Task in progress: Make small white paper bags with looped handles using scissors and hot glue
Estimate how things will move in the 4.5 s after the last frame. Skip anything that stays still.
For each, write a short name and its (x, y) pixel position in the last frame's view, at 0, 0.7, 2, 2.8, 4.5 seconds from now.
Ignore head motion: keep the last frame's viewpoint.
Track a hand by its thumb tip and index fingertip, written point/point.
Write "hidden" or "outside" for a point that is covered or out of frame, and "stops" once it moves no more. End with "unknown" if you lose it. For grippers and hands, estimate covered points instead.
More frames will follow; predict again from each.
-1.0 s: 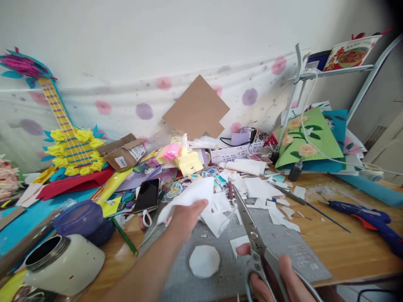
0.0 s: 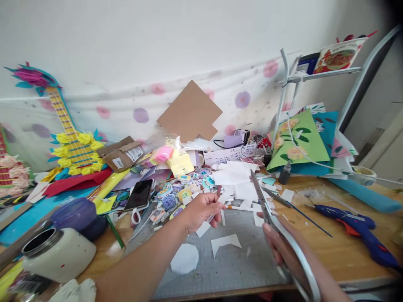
large silver scissors: (269, 218) (259, 209) (241, 207) (241, 207) hidden
narrow white paper strip: (212, 215) (179, 213) (194, 209) (200, 208) (178, 207)
left hand: (226, 204)/(222, 210) (187, 200)/(187, 208) (193, 212)/(191, 212) (190, 217)/(178, 216) (180, 217)/(169, 223)
right hand: (264, 223)/(258, 215) (263, 219)/(267, 207) (206, 203)/(210, 208) (216, 201)/(220, 204) unknown

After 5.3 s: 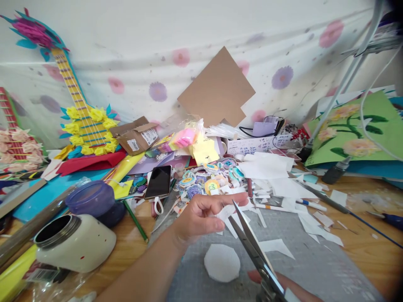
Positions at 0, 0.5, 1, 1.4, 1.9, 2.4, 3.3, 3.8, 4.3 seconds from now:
large silver scissors: hidden hidden hidden (298, 220) (317, 244) stops
narrow white paper strip: (226, 212) (227, 213) (226, 212) (223, 214) (230, 224) (244, 260) (195, 249) (203, 250) (230, 277)
left hand: (228, 227)/(211, 229) (230, 226)/(216, 228) (229, 224)/(211, 223) (225, 223)/(209, 225) (223, 235)/(220, 247) (208, 248)/(212, 228) (185, 256)/(185, 261) (201, 264)/(193, 267) (236, 290)/(228, 281)

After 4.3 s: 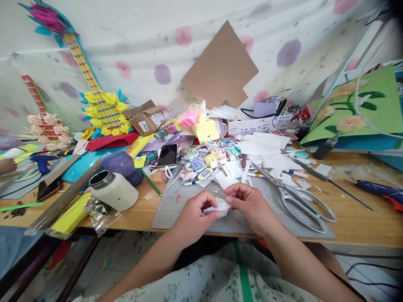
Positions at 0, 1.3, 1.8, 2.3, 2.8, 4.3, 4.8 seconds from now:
narrow white paper strip: (217, 207) (222, 211) (224, 217) (227, 217) (227, 216) (248, 200) (253, 218)
left hand: (220, 214)/(216, 210) (211, 213)/(207, 225) (206, 217)/(202, 233) (210, 217)/(210, 230) (210, 220)/(205, 234) (221, 209)/(221, 195) (247, 219)/(241, 233)
right hand: (224, 198)/(224, 194) (233, 199)/(240, 215) (243, 202)/(251, 219) (246, 206)/(251, 223) (245, 205)/(250, 219) (263, 200)/(265, 211) (259, 211)/(269, 226)

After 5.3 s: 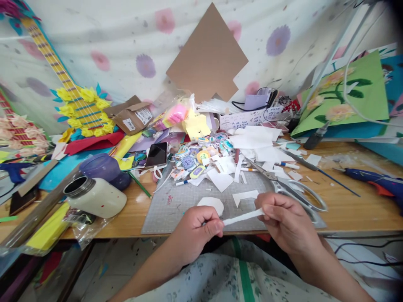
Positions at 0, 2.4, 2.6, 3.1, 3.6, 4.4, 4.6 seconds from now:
round white paper piece: (211, 206) (233, 208) (236, 212) (237, 215) (233, 209) (231, 211) (231, 212)
blue hot glue gun: (377, 180) (317, 220) (299, 232) (298, 239) (300, 235) (304, 230) (304, 229)
left hand: (222, 221)/(218, 237) (234, 211)/(233, 210) (235, 213)/(237, 208) (223, 214)/(236, 207) (232, 212)/(235, 207) (226, 211)/(234, 206) (227, 211)/(234, 207)
right hand: (261, 206)/(270, 219) (289, 233)/(291, 224) (279, 235)/(281, 240) (286, 241)/(293, 247) unknown

